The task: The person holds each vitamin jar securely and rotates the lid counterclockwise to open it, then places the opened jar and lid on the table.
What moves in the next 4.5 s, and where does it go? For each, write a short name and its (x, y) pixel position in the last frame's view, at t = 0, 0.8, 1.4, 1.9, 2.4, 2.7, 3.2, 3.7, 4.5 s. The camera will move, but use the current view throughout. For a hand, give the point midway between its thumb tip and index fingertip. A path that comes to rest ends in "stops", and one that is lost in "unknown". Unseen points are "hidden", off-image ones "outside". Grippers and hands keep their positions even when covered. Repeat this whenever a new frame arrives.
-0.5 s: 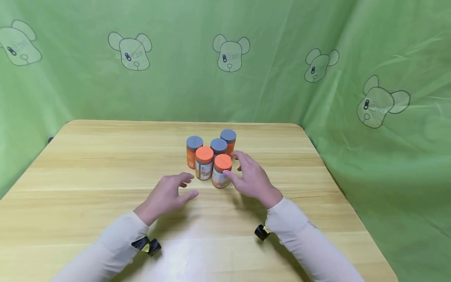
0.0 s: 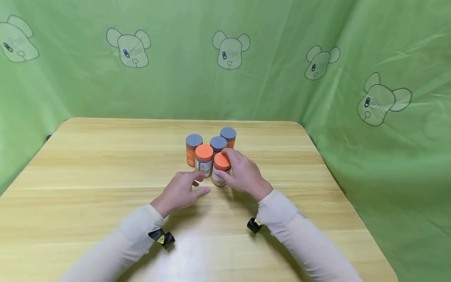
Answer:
white-labelled vitamin jar: (220, 176) (216, 181) (213, 181) stops
orange jar lid: (222, 161) (223, 169) stops
left hand: (219, 182) (227, 178) (229, 179) (227, 181) stops

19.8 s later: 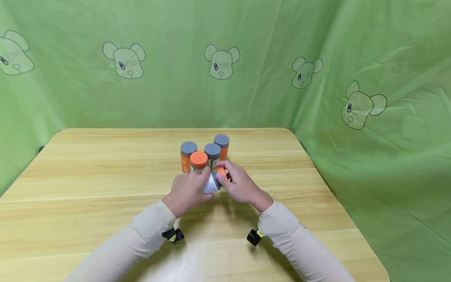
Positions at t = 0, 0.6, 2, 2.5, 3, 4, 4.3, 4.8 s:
white-labelled vitamin jar: (209, 185) (208, 185) (184, 177) (169, 174) (166, 172) stops
orange jar lid: (222, 174) (223, 175) (239, 179) (245, 179) stops
left hand: (222, 185) (221, 185) (200, 175) (184, 171) (179, 169) (182, 164) (190, 159) (209, 171)
right hand: (226, 170) (225, 170) (251, 181) (257, 183) (258, 185) (256, 179) (254, 164) (243, 150)

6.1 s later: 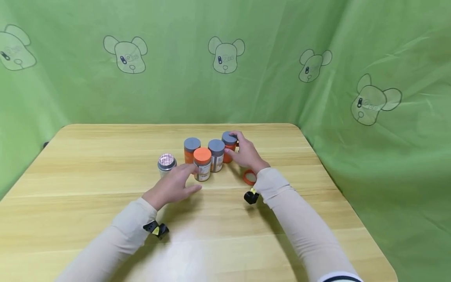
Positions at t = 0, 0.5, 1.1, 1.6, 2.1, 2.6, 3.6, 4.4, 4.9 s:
orange vitamin jar with gray lid: (228, 147) (234, 152) (237, 160) (232, 168) (221, 174) (213, 179) (213, 183) stops
left hand: (212, 179) (213, 179) (214, 179) (219, 175) (223, 177) (227, 183) (223, 185) (224, 185) (227, 187)
right hand: (239, 141) (245, 142) (248, 148) (242, 154) (232, 164) (222, 171) (226, 174) stops

